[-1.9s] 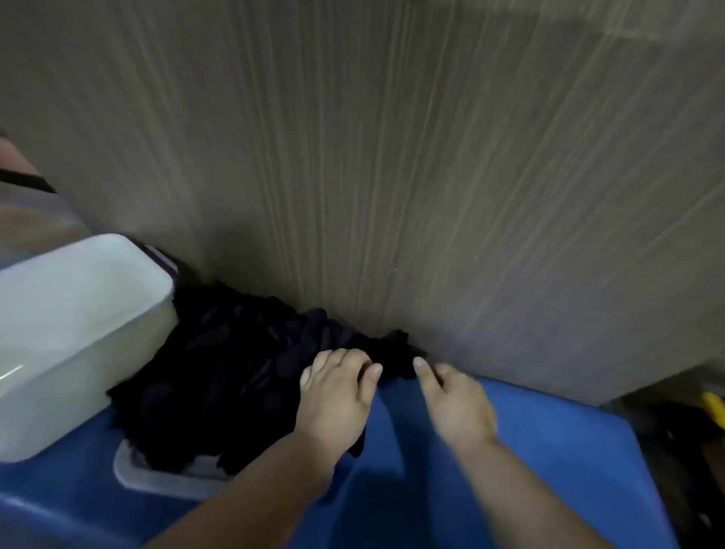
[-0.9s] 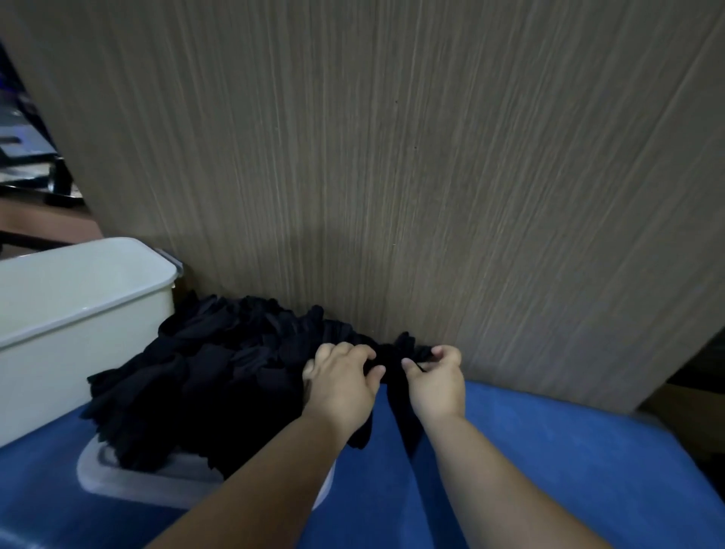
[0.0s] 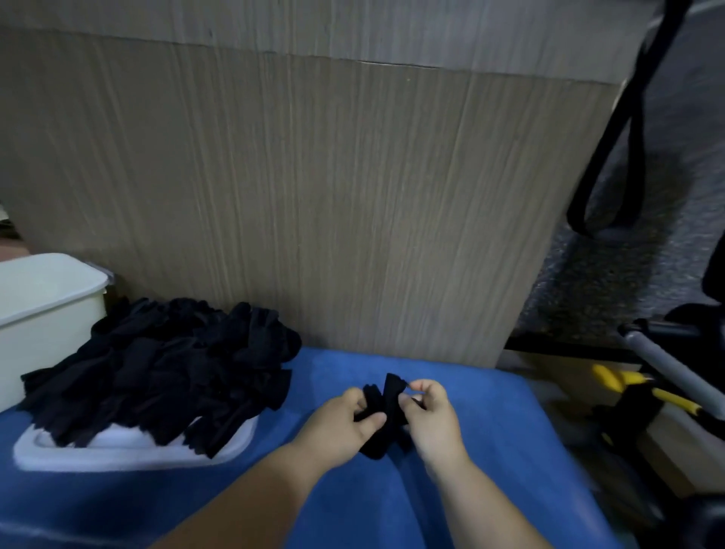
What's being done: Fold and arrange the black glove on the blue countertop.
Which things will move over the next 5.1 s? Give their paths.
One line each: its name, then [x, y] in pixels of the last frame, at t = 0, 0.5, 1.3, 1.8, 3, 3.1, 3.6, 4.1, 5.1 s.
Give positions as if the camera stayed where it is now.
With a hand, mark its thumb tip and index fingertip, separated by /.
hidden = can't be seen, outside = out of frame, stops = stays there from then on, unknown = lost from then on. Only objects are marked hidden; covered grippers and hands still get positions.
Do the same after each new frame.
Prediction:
black fingerless glove: [385, 414] [393, 428] [402, 442] [399, 439] [379, 409] [387, 406] [394, 406] [406, 420] [422, 433]
left hand: [383, 411]/[373, 409] [382, 421]/[372, 418] [388, 455]/[378, 451] [382, 443]/[371, 450] [360, 407]/[356, 416] [370, 412]/[367, 413] [383, 425]/[374, 407] [377, 439]/[398, 419] [408, 393]/[399, 393]
right hand: [402, 397]/[407, 388] [399, 447]/[398, 435] [397, 464]/[410, 459] [399, 466]/[409, 455] [387, 455]/[395, 437] [389, 452]/[400, 431] [393, 425]/[413, 443] [411, 428]/[410, 392] [440, 423]/[434, 419]

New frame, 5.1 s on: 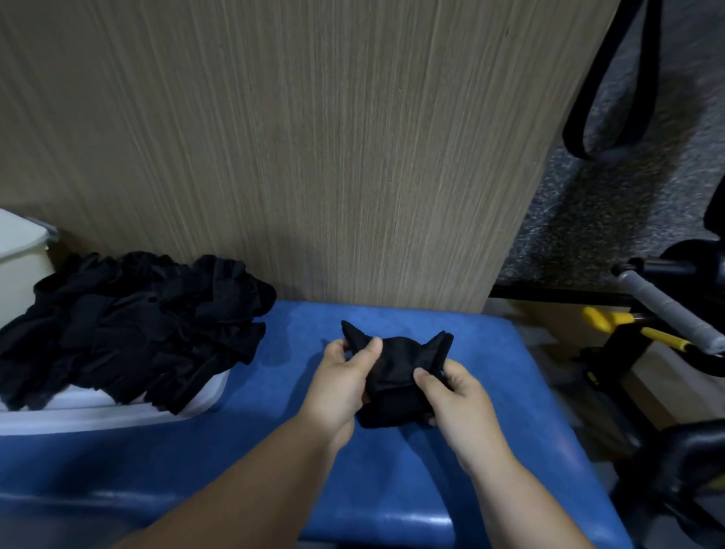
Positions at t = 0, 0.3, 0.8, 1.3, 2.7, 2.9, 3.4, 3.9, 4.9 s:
black fingerless glove: [394, 379] [418, 381] [416, 398] [423, 400] [416, 394] [419, 395] [458, 381] [468, 382] [468, 382]
left hand: [381, 340]/[374, 341] [395, 366]/[380, 325] [411, 384]/[412, 367] [410, 374]/[419, 363] [416, 405]/[410, 361] [417, 407]/[412, 366] [458, 393]/[448, 356] [315, 358]/[312, 335] [209, 331]/[201, 300]
right hand: [416, 369]/[410, 365] [455, 380]/[443, 377] [430, 400]/[424, 372] [446, 373]/[440, 354] [427, 380]/[426, 349] [429, 384]/[434, 351] [470, 373]/[472, 343] [377, 355]/[377, 348] [235, 296]/[249, 307]

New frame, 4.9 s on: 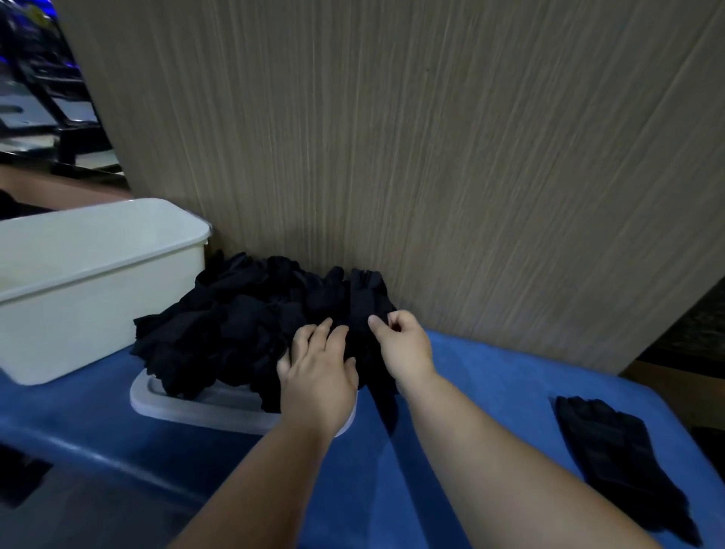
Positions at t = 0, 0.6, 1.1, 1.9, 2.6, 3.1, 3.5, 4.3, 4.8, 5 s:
black fingerless glove: [367, 311] [485, 392] [550, 446] [537, 450] [541, 437] [549, 430] [508, 438] [508, 430] [519, 438] [526, 446]
left hand: [350, 349]/[342, 316] [455, 404]/[457, 365] [503, 472]/[512, 455] [486, 414]/[478, 424] [489, 417]/[469, 427] [490, 415]/[477, 439] [471, 404]/[459, 390] [464, 395]/[450, 364] [476, 416]/[488, 382] [496, 422]/[504, 396]
right hand: [370, 315]/[385, 330] [485, 401]/[495, 412] [541, 448]/[542, 425] [497, 489]/[523, 472] [519, 445]/[535, 447] [526, 440]/[556, 450] [526, 454]/[533, 438] [511, 432]/[520, 413] [536, 434]/[518, 407] [525, 434]/[517, 407]

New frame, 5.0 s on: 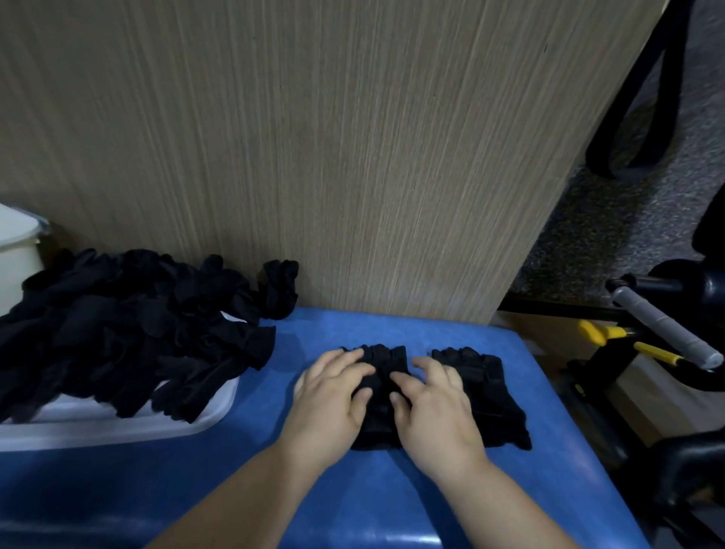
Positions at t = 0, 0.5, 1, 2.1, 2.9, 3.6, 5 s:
black fingerless glove: [487, 396] [487, 396] [468, 398] [403, 381] [378, 374] [387, 385] [380, 387]
black fingerless glove: [379, 396] [384, 393] [387, 397] [377, 433] stops
left hand: [369, 382]/[377, 357] [379, 398]/[392, 371] [382, 398]/[394, 373] [375, 369]/[368, 356] [370, 360]/[376, 375] [364, 378]/[367, 343] [356, 374]/[362, 352]
right hand: [394, 388]/[391, 365] [424, 385]/[415, 376] [481, 395]/[502, 415] [415, 379]/[427, 373] [397, 366]/[402, 348] [408, 364]/[413, 368] [406, 387]/[392, 371]

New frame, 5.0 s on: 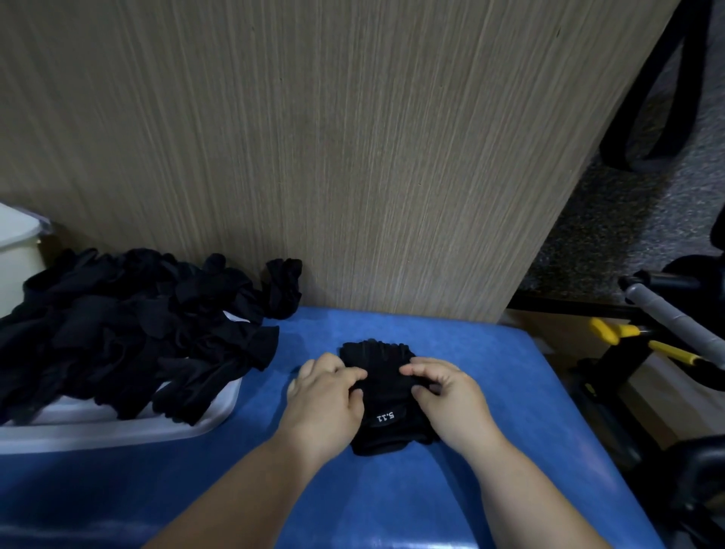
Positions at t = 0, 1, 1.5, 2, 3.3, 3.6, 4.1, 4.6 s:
black fingerless glove: [385, 391] [394, 379] [399, 388] [395, 391] [428, 400] [451, 373] [469, 337] [477, 329]
black fingerless glove: [385, 437] [396, 404] hidden hidden hidden hidden hidden hidden
left hand: [360, 376]/[367, 352] [382, 421]/[389, 385] [372, 373]/[363, 341] [366, 377]/[371, 335] [413, 394]/[415, 358] [440, 379]/[434, 346] [465, 342]/[457, 318] [473, 333]/[464, 310]
right hand: [413, 388]/[398, 373] [425, 393]/[413, 392] [426, 384]/[434, 367] [410, 382]/[423, 356] [432, 410]/[432, 368] [461, 379]/[459, 348] [483, 343]/[480, 319] [489, 335]/[484, 313]

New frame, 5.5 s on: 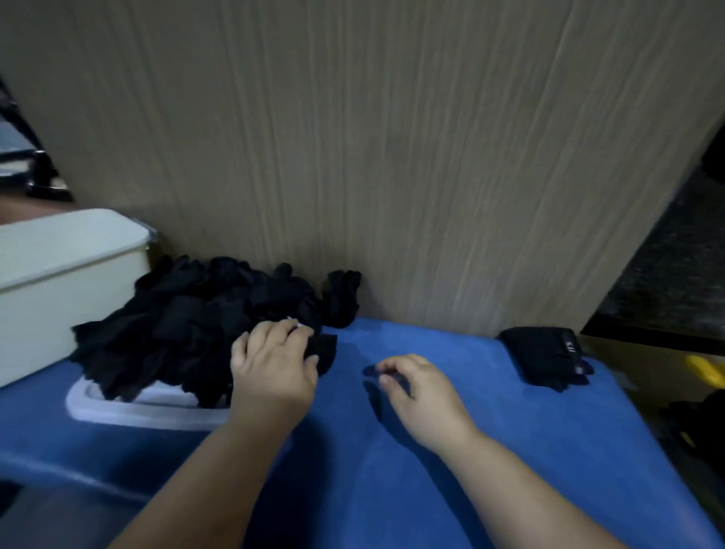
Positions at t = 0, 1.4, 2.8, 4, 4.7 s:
black fingerless glove: hidden [436, 411] [453, 427] [467, 453] [482, 470]
left hand: [311, 354]/[308, 337] [425, 419]/[406, 406] [434, 376]/[442, 371] [466, 453]/[473, 401] [468, 468]/[488, 433]
right hand: [381, 374]/[374, 365] [465, 456]/[449, 436] [490, 408]/[471, 405] [490, 432]/[500, 439] [494, 417]/[507, 416]

